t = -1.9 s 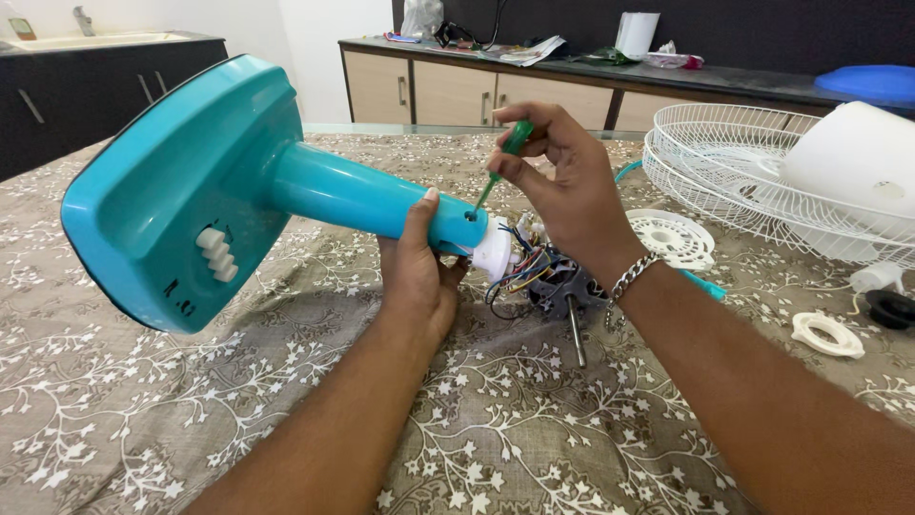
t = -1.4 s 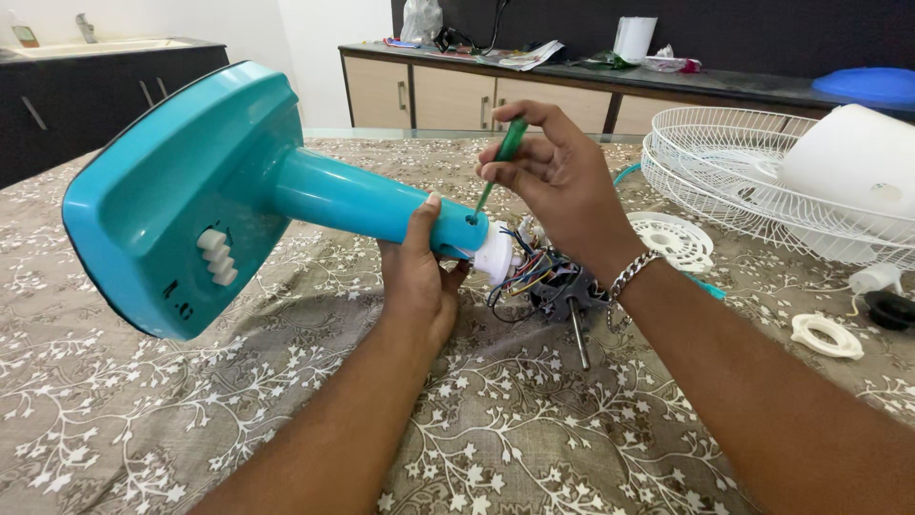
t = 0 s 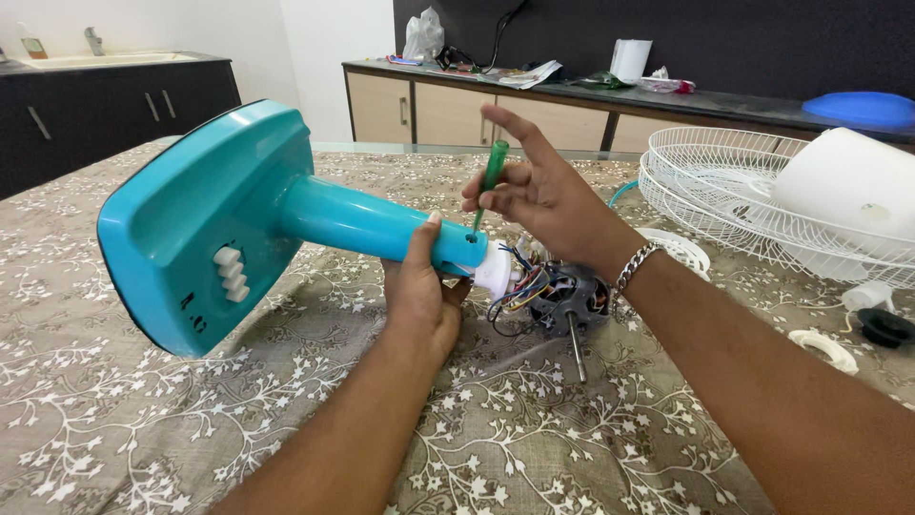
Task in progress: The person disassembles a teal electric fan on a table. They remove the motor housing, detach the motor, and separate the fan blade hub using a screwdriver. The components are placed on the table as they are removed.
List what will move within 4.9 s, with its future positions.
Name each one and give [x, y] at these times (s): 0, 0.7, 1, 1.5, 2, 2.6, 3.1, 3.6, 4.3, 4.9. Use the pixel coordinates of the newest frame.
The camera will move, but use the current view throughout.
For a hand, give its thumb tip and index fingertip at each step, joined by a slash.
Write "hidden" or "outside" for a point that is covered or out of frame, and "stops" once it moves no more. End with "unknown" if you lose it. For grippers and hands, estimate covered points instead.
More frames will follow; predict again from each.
teal table fan body with exposed motor: [290, 212] [291, 209] [290, 210] [293, 203] [292, 208] [292, 204] [290, 203] [297, 209] [303, 217] [307, 221]
green screwdriver: [489, 182] [492, 172] [496, 179] [504, 175] [515, 179] [515, 187] [506, 177] [533, 182] [672, 243] [705, 322]
left hand: [434, 223]/[414, 222] [434, 221]/[414, 222] [435, 220]/[415, 219] [442, 220]/[416, 219] [438, 219]/[417, 219] [443, 220]/[420, 219] [441, 220]/[410, 220] [436, 219]/[406, 220] [484, 185]/[447, 181] [556, 237]/[544, 222]
right hand: [490, 202]/[486, 116] [495, 198]/[486, 136] [507, 183]/[493, 141] [501, 176]/[503, 148] [507, 190]/[496, 137] [504, 191]/[501, 173] [488, 188]/[495, 175] [511, 191]/[518, 175] [621, 230]/[623, 208] [620, 295]/[623, 288]

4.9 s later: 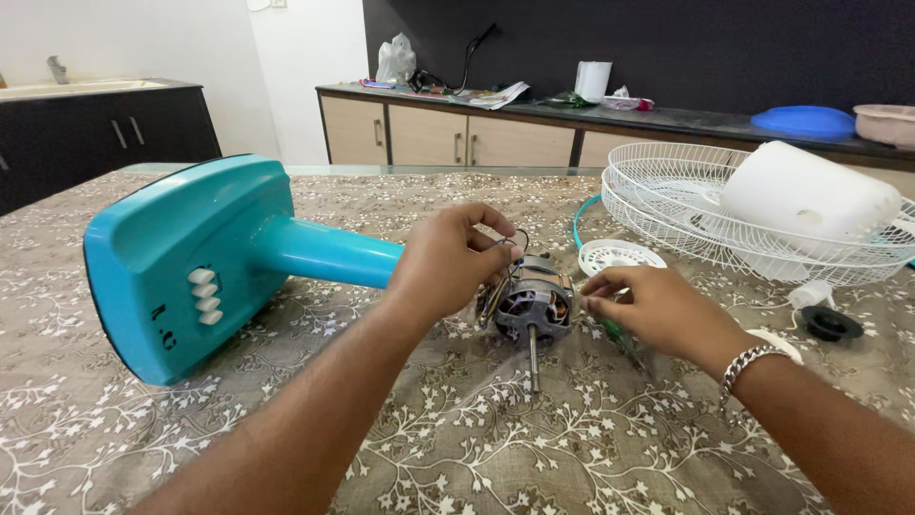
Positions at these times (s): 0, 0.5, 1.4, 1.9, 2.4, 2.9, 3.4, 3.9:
teal table fan body with exposed motor: [269, 248] [264, 245] [266, 243] [269, 245] [271, 244] [270, 246] [259, 247] [219, 265]
white perforated round motor cover: [622, 260] [622, 260] [634, 214] [634, 197] [571, 275] [576, 272] [598, 245] [575, 235]
left hand: [515, 253]/[504, 239] [502, 245]/[498, 237] [491, 357]/[513, 242] [487, 334]/[506, 245] [485, 314]/[496, 253] [480, 323]/[486, 257] [481, 309]/[477, 263] [470, 282]/[460, 247]
right hand: [582, 305]/[586, 298] [581, 259]/[587, 263] [660, 220]/[664, 214] [657, 207]/[632, 221] [602, 262]/[604, 269] [614, 266]/[600, 272] [627, 249]/[603, 257] [581, 274]/[610, 182]

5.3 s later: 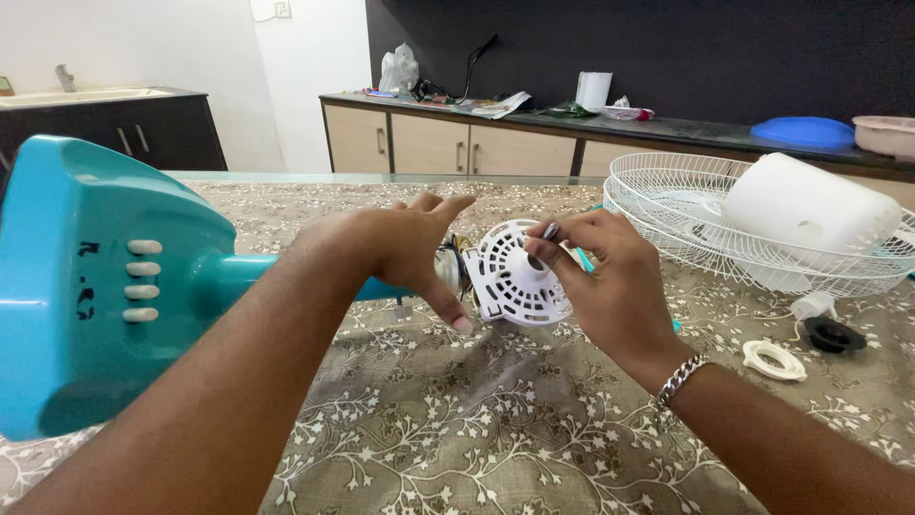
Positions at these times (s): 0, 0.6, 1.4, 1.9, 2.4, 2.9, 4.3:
teal table fan body with exposed motor: [214, 279] [221, 280] [208, 286] [194, 286] [185, 291] [190, 281] [212, 271]
left hand: [461, 331]/[465, 194] [489, 320]/[511, 237] [535, 276]/[518, 248] [511, 265]/[508, 251] [522, 278]/[508, 265] [515, 278]/[507, 261] [523, 263]/[503, 251]
right hand: [532, 249]/[532, 239] [533, 240]/[534, 230] [524, 254]/[529, 224] [516, 268]/[521, 235] [508, 342]/[563, 217] [514, 326]/[517, 287] [493, 352]/[550, 218]

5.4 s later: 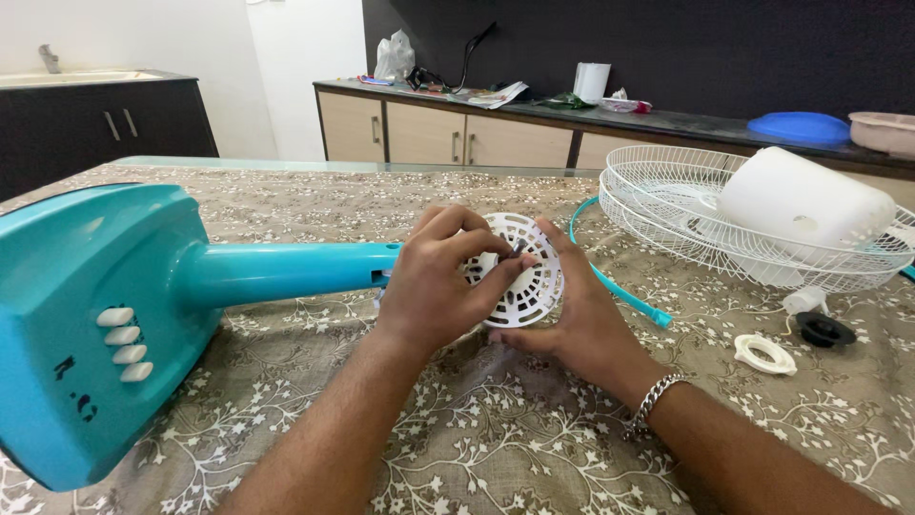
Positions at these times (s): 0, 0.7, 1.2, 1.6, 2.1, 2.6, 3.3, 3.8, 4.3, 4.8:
right hand: [493, 345]/[542, 219] [600, 239]/[601, 218] [542, 326]/[548, 240] [539, 325]/[545, 246] [633, 239]/[624, 234] [620, 312]/[621, 307] [617, 321]/[616, 316] [616, 309]/[620, 315] [614, 308]/[620, 311] [614, 276]/[610, 279]

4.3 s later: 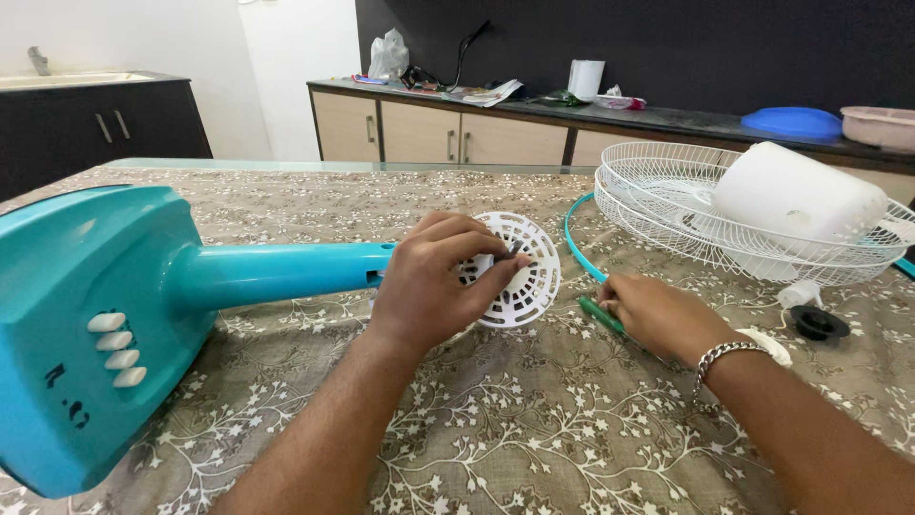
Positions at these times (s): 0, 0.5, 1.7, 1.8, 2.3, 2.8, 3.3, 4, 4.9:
teal table fan body with exposed motor: [194, 280] [193, 281] [185, 284] [186, 286] [198, 278] [212, 273] [209, 269] [300, 195] [316, 197]
white perforated round motor cover: [509, 270] [507, 272] [494, 290] [493, 296] [526, 360] [639, 235] [640, 275] stops
left hand: [519, 265]/[501, 256] [516, 266]/[499, 257] [519, 284]/[491, 236] [517, 294]/[490, 236] [521, 350]/[496, 236] [411, 207]/[391, 222] [362, 242]/[367, 261] [383, 211]/[391, 230] [425, 220]/[443, 241]
right hand: [609, 305]/[616, 308] [609, 273]/[605, 276] [549, 270]/[545, 283] [550, 279]/[542, 291] [574, 312]/[548, 314] [686, 225]/[672, 242] [660, 266]/[667, 257] [610, 308]/[609, 308] [611, 292]/[610, 285]

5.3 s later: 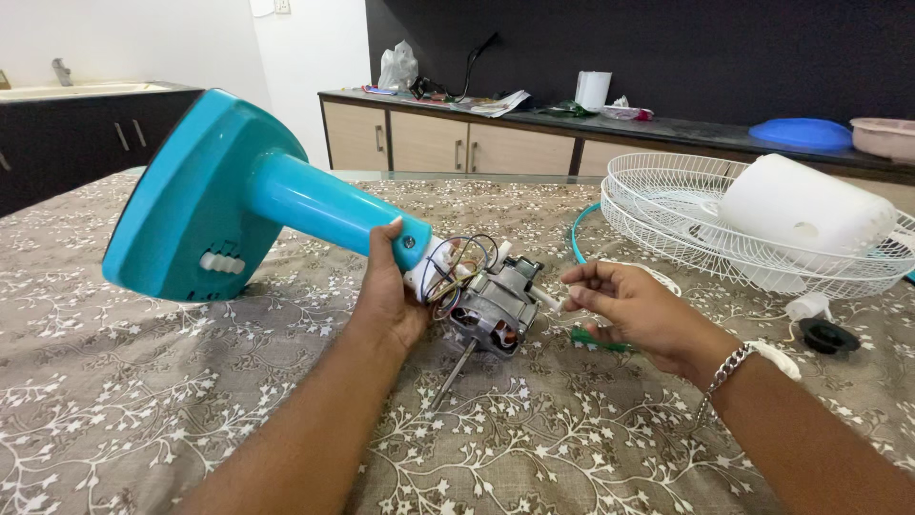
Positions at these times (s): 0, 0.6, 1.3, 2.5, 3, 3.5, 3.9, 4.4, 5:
teal table fan body with exposed motor: [279, 190] [220, 200] [208, 141] [274, 189] [236, 277] [228, 280] [222, 283] [216, 285] [223, 281]
left hand: [396, 220]/[424, 224] [358, 232]/[388, 208] [382, 175]/[365, 189] [390, 203]/[395, 218] [384, 254]/[389, 262] [381, 268]/[378, 285] [429, 296]/[421, 320] [500, 342]/[485, 291] [506, 339]/[488, 295]
right hand: [578, 293]/[565, 288] [578, 291]/[563, 286] [489, 377]/[524, 286] [528, 237]/[528, 257] [517, 221]/[497, 259] [505, 237]/[518, 255] [511, 214]/[528, 221] [524, 243]/[513, 247] [558, 291]/[573, 297]

